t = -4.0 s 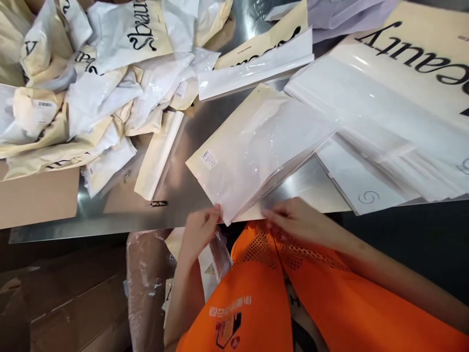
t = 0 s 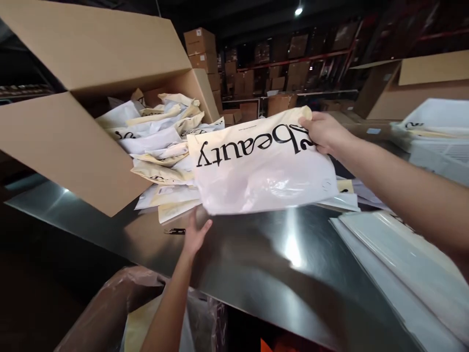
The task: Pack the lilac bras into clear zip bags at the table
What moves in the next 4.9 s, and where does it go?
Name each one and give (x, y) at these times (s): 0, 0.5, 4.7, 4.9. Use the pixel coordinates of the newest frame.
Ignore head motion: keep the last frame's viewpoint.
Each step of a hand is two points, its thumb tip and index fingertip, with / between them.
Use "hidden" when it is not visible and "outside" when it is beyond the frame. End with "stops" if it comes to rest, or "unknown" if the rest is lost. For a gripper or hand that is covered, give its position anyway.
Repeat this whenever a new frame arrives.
cream and clear zip bag: (262, 164) (284, 186) (311, 226) (311, 226)
left hand: (208, 216)/(199, 207) (291, 211)/(308, 198) (246, 241)/(261, 247) (251, 250)/(250, 259)
right hand: (296, 118)/(292, 123) (311, 220)/(289, 217) (339, 292)/(337, 305) (355, 304)/(347, 310)

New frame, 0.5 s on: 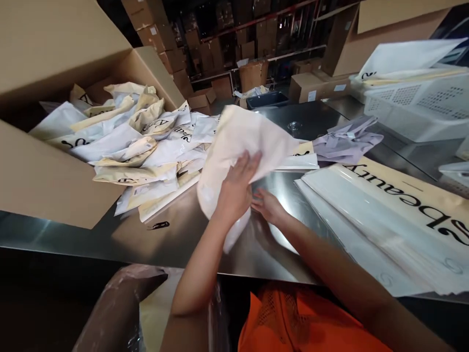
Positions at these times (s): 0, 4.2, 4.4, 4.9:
cream and clear zip bag: (238, 161) (270, 192) stops
left hand: (242, 183)/(257, 168) (214, 219)/(232, 220) (221, 225)/(224, 233) (212, 246)/(208, 249)
right hand: (270, 187)/(254, 188) (295, 240)/(294, 250) (307, 245)/(303, 251) (285, 231)/(278, 231)

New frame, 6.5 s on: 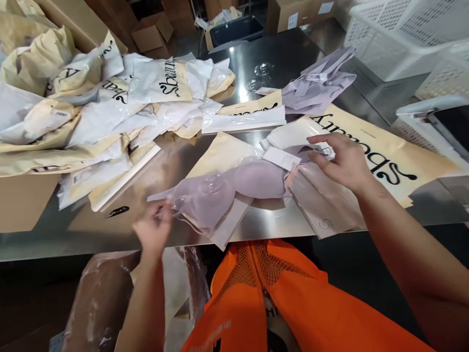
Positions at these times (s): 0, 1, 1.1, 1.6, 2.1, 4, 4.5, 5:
lilac bra with tags: (234, 186) (236, 183) (235, 183) (235, 185) (238, 182) (247, 179) (251, 180) (253, 182)
left hand: (172, 203)/(171, 203) (189, 196)/(181, 193) (180, 193)/(176, 197) (249, 195)/(245, 177) (257, 198)/(253, 188) (170, 187)/(165, 188) (203, 179)/(208, 182) (204, 175)/(207, 172)
right hand: (304, 156)/(300, 146) (337, 162)/(334, 154) (320, 166)/(318, 161) (340, 154)/(336, 146) (345, 134)/(347, 129) (357, 107)/(357, 110) (305, 166)/(287, 170) (313, 155)/(294, 145)

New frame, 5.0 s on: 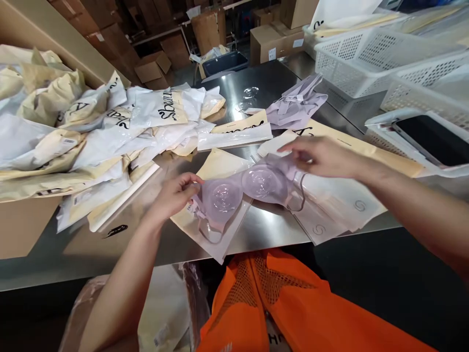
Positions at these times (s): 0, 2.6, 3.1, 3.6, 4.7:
cream and clear zip bag: (218, 172) (215, 197) (221, 195) (221, 189) (219, 195)
left hand: (199, 187)/(201, 184) (230, 208)/(229, 214) (229, 223)/(232, 219) (219, 206)/(221, 197) (196, 223)/(195, 222)

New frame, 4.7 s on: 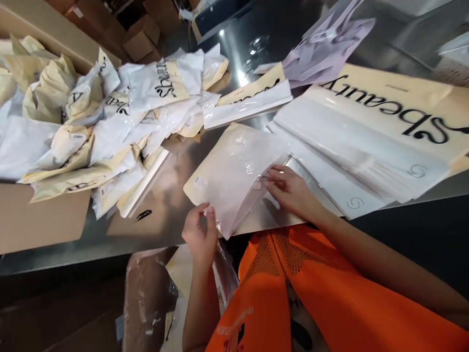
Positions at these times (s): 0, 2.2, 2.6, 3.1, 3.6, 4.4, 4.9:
cream and clear zip bag: hidden (174, 116) (168, 117) (124, 113) (181, 149) (241, 187) (239, 187)
left hand: (213, 208)/(212, 207) (201, 178)/(201, 178) (171, 125)/(165, 125) (70, 127)/(71, 122) unknown
right hand: (264, 181)/(259, 178) (287, 200)/(279, 187) (274, 212)/(267, 199) (274, 209)/(269, 201) (322, 205)/(319, 196) (297, 206)/(310, 214) (294, 198)/(306, 212)

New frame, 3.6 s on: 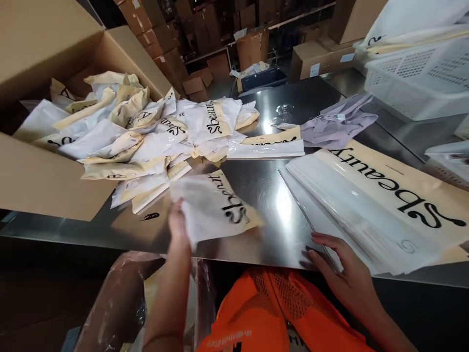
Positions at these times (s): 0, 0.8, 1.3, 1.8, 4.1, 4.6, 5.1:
cream and clear zip bag: (209, 169) (245, 213) (244, 211) (255, 208) (227, 215) (215, 210) (215, 210)
right hand: (313, 249)/(312, 241) (292, 246)/(303, 259) (289, 237)/(298, 254) (297, 218)/(311, 214) unknown

